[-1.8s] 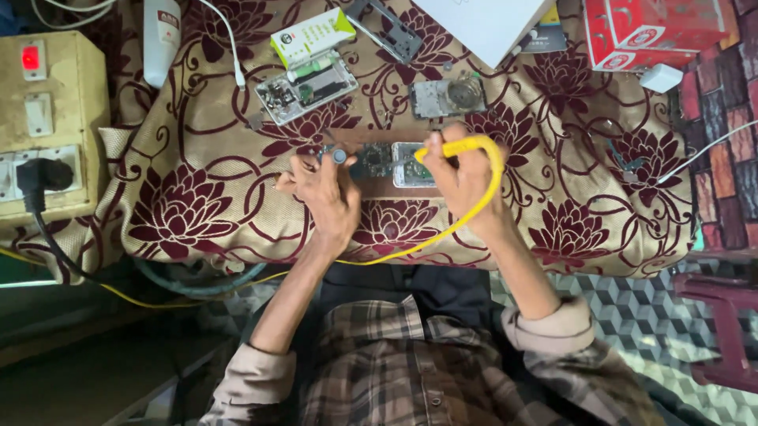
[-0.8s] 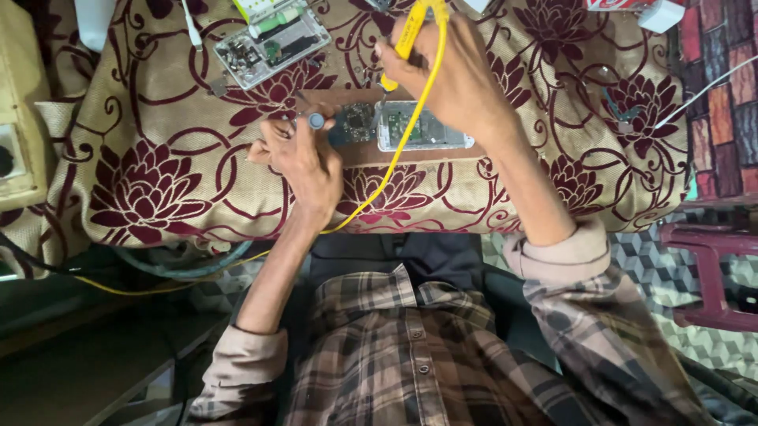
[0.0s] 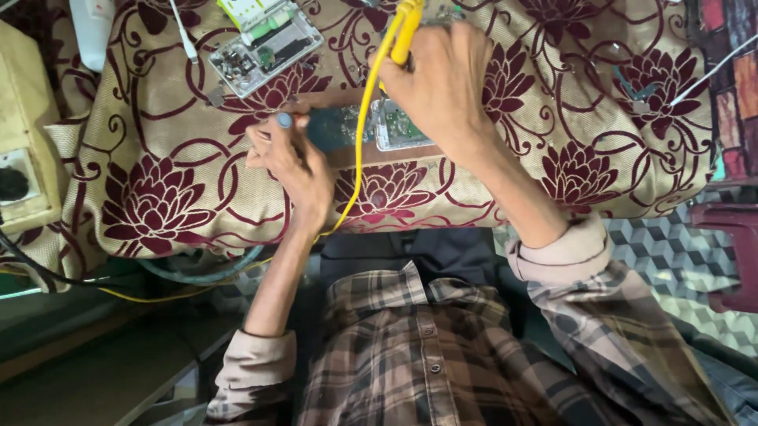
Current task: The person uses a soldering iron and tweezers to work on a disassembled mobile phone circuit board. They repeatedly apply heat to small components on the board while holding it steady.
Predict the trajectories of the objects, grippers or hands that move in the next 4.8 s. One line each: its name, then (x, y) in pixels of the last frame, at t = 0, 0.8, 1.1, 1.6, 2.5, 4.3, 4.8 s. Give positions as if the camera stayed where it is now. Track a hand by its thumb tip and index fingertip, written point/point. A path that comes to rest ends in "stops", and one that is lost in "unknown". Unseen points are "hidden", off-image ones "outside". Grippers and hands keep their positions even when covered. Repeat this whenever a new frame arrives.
yellow soldering iron: (399, 50) (440, 89) (449, 89) (405, 65) (418, 71) hidden (400, 69)
orange screwdriver with blue cap: (288, 121) (300, 121) (303, 110) (306, 106) (307, 105) (301, 105) (298, 106)
left hand: (300, 133)/(303, 117) (314, 123)/(312, 120) (313, 117)/(314, 107) (312, 125)/(314, 110) (314, 117)/(313, 106) (308, 115)/(313, 105) (307, 118)/(308, 106)
right hand: (378, 57)/(409, 57) (422, 70)/(434, 106) (441, 68)/(451, 105) (373, 70)/(395, 66) (425, 53)/(427, 60) unknown

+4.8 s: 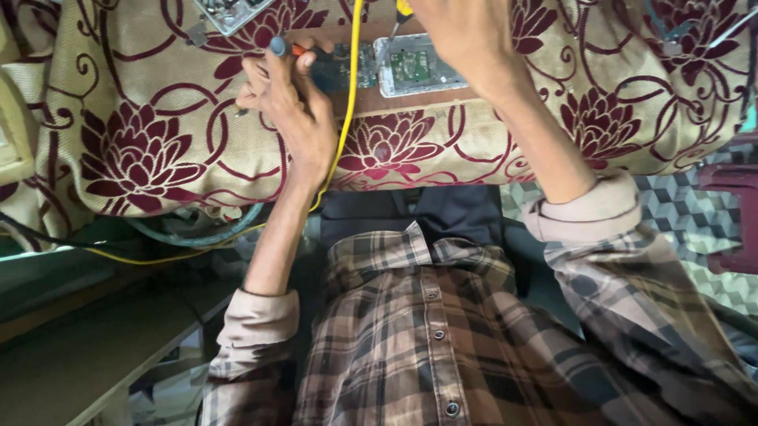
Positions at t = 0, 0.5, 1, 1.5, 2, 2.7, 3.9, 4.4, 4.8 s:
yellow soldering iron: (404, 8) (423, 19) (475, 11) (481, 6) (483, 4) (467, 5) outside outside outside
orange screwdriver with blue cap: (291, 49) (294, 47) (300, 53) (307, 52) (307, 51) (311, 52) (309, 51) stops
left hand: (302, 63)/(303, 49) (303, 62)/(300, 48) (309, 66)/(307, 49) (313, 65)/(314, 54) (316, 68)/(313, 50) stops
right hand: outside/(431, 10) outside/(459, 14) outside/(475, 15) outside outside/(476, 4) outside outside outside outside/(446, 22)

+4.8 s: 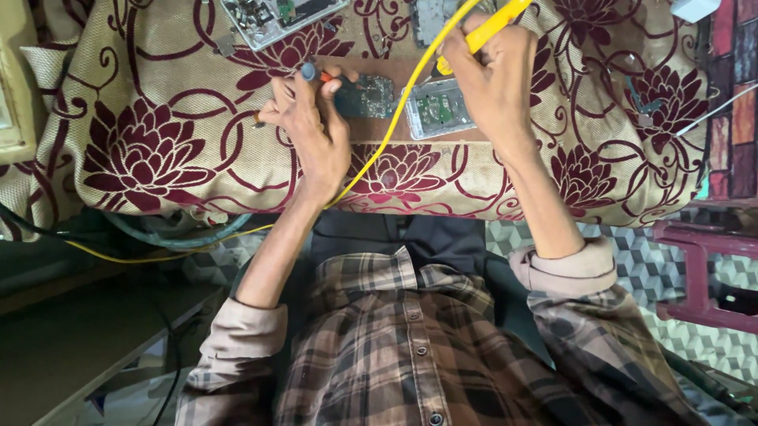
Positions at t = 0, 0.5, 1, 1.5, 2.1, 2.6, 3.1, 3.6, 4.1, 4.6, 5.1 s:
yellow soldering iron: (462, 50) (450, 54) (434, 55) (595, 98) (579, 131) (527, 144) (528, 147) (527, 144) (527, 137) (527, 134) (538, 135)
orange screwdriver with blue cap: (321, 76) (322, 77) (323, 75) (296, 69) (300, 82) (387, 110) (366, 94) (387, 108) (367, 102) (380, 99) (382, 78)
left hand: (326, 94)/(322, 79) (326, 94)/(324, 76) (327, 90)/(330, 78) (304, 80)/(301, 58) (313, 84)/(314, 77) (384, 120)/(395, 113) (372, 105)/(379, 97) (384, 125)/(400, 111) (362, 119)/(376, 103) (377, 123)/(386, 106) (380, 115)/(378, 83)
right hand: (448, 32)/(458, 69) (434, 43)/(450, 44) (414, 36)/(419, 60) (582, 80)/(564, 104) (614, 133)/(581, 134) (553, 142)/(524, 146) (551, 151)/(524, 136) (549, 148)/(523, 141) (552, 150)/(525, 130) (545, 144)/(525, 128) (562, 146)/(538, 125)

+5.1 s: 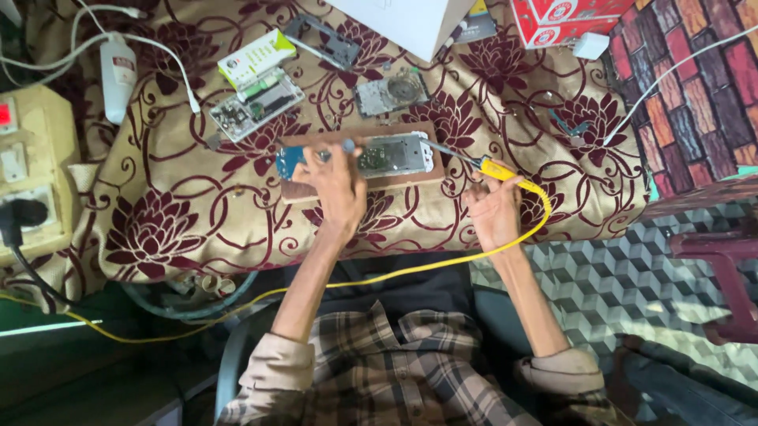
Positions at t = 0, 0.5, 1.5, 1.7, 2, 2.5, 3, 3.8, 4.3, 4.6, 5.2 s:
yellow soldering iron: (496, 170) (482, 175) (475, 170) (466, 170) (462, 189) (462, 206) (465, 207) (466, 205) (468, 200) (469, 195) (487, 161)
orange screwdriver with blue cap: (349, 147) (329, 148) (336, 162) (334, 164) (337, 169) (341, 178) (342, 178) (342, 175) stops
left hand: (354, 176)/(346, 152) (338, 163)/(334, 154) (340, 169)/(344, 163) (339, 172)/(344, 163) (341, 177)/(346, 168) (343, 187)/(352, 175) (343, 188)/(351, 176) (343, 183)/(351, 170) (343, 176)/(350, 170) stops
right hand: (519, 176)/(495, 162) (507, 172)/(486, 166) (508, 170)/(473, 164) (486, 165)/(466, 163) (472, 189)/(463, 185) (477, 204)/(464, 199) (478, 203)/(467, 200) (480, 199)/(468, 200) (487, 192)/(475, 196) (489, 188)/(475, 190) (499, 169)/(489, 153)

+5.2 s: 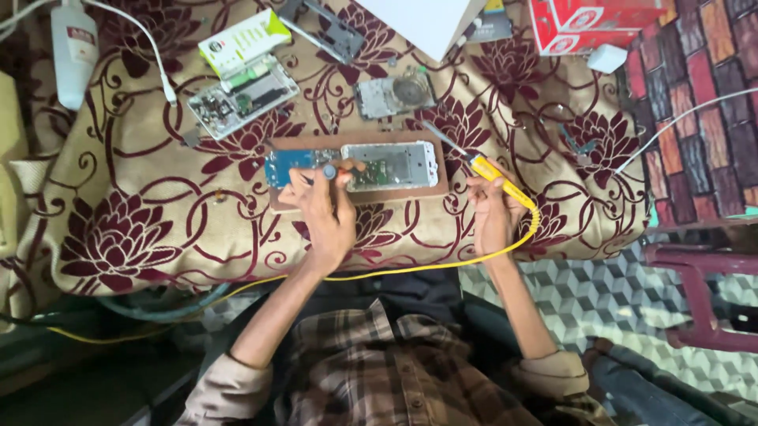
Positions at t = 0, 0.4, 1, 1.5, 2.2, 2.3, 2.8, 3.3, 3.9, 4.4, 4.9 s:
yellow soldering iron: (487, 169) (473, 120) (461, 114) (478, 113) (451, 112) (461, 114) (486, 141) (477, 171) (484, 158) (464, 175) (459, 180)
orange screwdriver with blue cap: (336, 173) (342, 182) (353, 193) (351, 189) (350, 179) (348, 177) (332, 161) (312, 156) (310, 155) (321, 163) (333, 174)
left hand: (339, 178)/(348, 174) (343, 185)/(353, 182) (352, 202)/(358, 196) (351, 196)/(360, 187) (351, 189)/(359, 178) (350, 188)/(359, 176) (337, 175)/(339, 163) (318, 172)/(321, 155) (315, 171)/(315, 156) (325, 174)/(327, 160) (335, 181)/(344, 169)
right hand: (499, 179)/(489, 161) (479, 121)/(472, 112) (464, 117)/(460, 106) (485, 113)/(480, 104) (458, 110)/(450, 103) (468, 107)/(459, 103) (494, 151)/(491, 132) (489, 176)/(478, 162) (510, 160)/(482, 152) (486, 171)/(458, 174) (479, 177)/(454, 173)

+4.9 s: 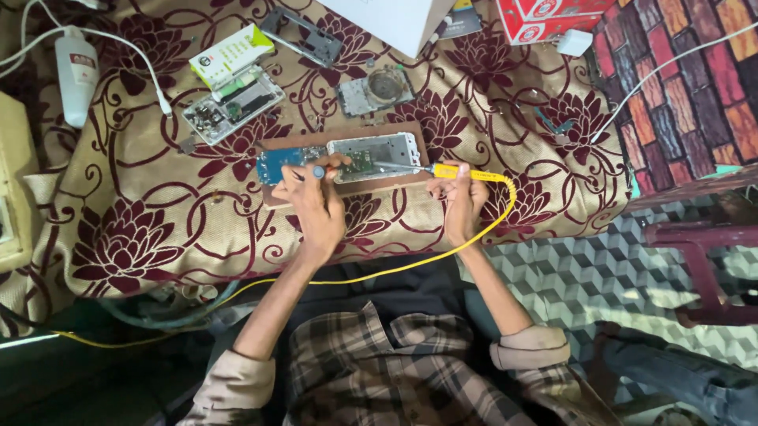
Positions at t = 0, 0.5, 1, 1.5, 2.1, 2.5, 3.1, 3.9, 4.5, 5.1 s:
yellow soldering iron: (448, 172) (449, 169) (453, 166) (444, 160) (438, 120) (417, 118) (419, 125) (424, 118) (442, 137) (449, 181)
orange screwdriver with blue cap: (324, 173) (329, 169) (335, 167) stops
right hand: (466, 167)/(442, 166) (466, 162)/(444, 162) (472, 157)/(448, 156) (448, 152)/(446, 156) (417, 116)/(433, 137) (404, 116)/(406, 113) (402, 128)/(411, 134) (409, 116)/(421, 131) (429, 127)/(442, 146) (452, 180)/(449, 174)

